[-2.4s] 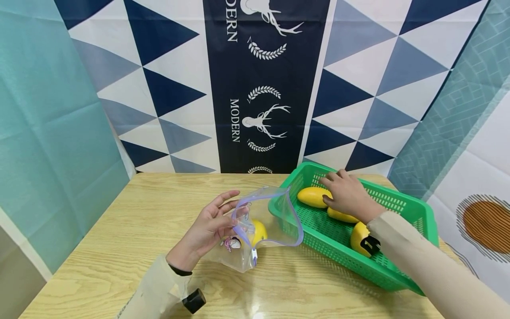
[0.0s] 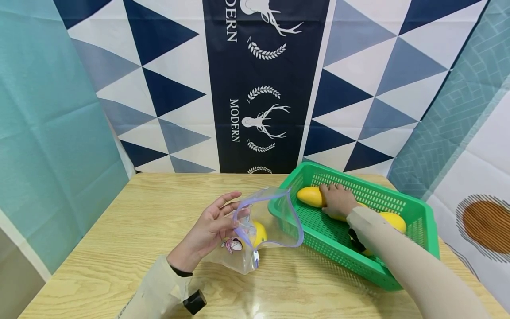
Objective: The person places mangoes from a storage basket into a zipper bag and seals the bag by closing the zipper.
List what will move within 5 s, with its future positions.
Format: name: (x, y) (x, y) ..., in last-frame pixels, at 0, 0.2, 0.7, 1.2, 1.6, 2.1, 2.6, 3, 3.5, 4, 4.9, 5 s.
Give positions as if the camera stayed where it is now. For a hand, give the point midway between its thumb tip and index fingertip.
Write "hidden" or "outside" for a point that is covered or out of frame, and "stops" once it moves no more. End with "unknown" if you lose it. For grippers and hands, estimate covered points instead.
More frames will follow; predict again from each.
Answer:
right hand: (329, 199) (329, 198) (329, 199) (329, 199) (329, 199) (327, 198) (325, 198) (324, 199) (323, 200) (323, 199) (326, 188) (326, 187)

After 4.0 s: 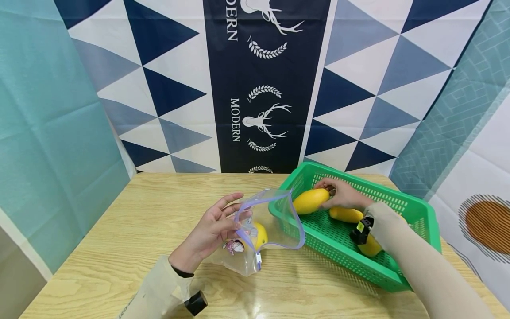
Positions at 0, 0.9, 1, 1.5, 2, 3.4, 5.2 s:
yellow mango: (311, 201) (312, 190) (312, 189) (313, 184) (315, 181) (322, 177) (324, 185)
right hand: (324, 199) (327, 188) (327, 187) (329, 183) (332, 179) (342, 177) (347, 186)

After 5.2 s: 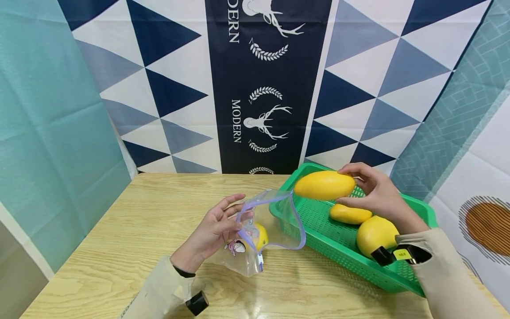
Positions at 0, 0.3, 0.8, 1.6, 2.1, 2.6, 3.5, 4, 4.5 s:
yellow mango: (324, 185) (322, 190) (313, 199) (302, 210) (295, 217) (287, 221) (281, 222) (276, 221) (270, 221)
right hand: (347, 187) (344, 193) (336, 200) (324, 210) (317, 218) (306, 223) (296, 226) (290, 227) (283, 227)

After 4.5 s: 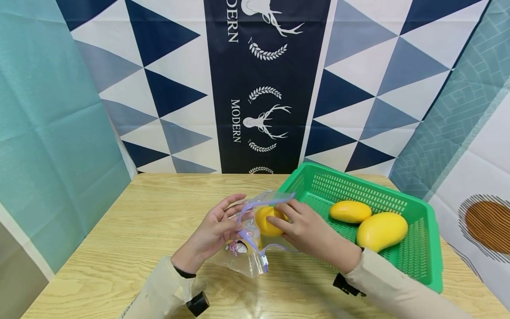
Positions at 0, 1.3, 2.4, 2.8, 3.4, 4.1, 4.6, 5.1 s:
yellow mango: (270, 221) (263, 240) stops
right hand: (282, 227) (294, 229) (327, 202) (334, 199) (345, 202) (354, 207) (361, 209) (365, 212)

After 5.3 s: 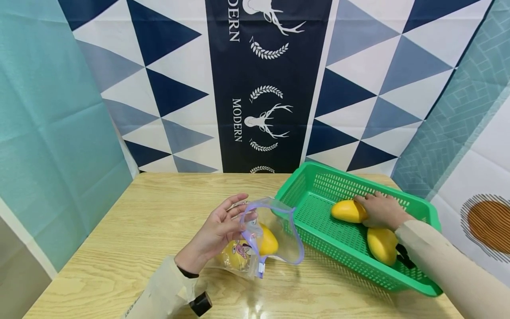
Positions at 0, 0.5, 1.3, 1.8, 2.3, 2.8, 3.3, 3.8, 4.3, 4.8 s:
yellow mango: (351, 211) (350, 211) (344, 210) (340, 209) (338, 210) (330, 205) stops
right hand: (367, 212) (367, 213) (359, 211) (356, 208) (354, 209) (352, 207) (349, 208) (343, 208) stops

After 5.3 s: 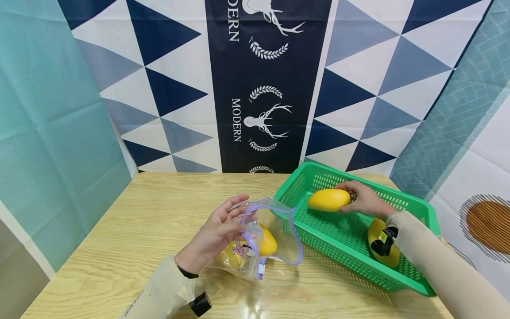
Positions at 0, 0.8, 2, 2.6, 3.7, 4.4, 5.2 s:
yellow mango: (330, 200) (331, 191) (327, 185) (323, 186) (313, 204) (303, 224) (292, 236)
right hand: (345, 200) (347, 192) (344, 186) (343, 188) (334, 205) (324, 224) (310, 236)

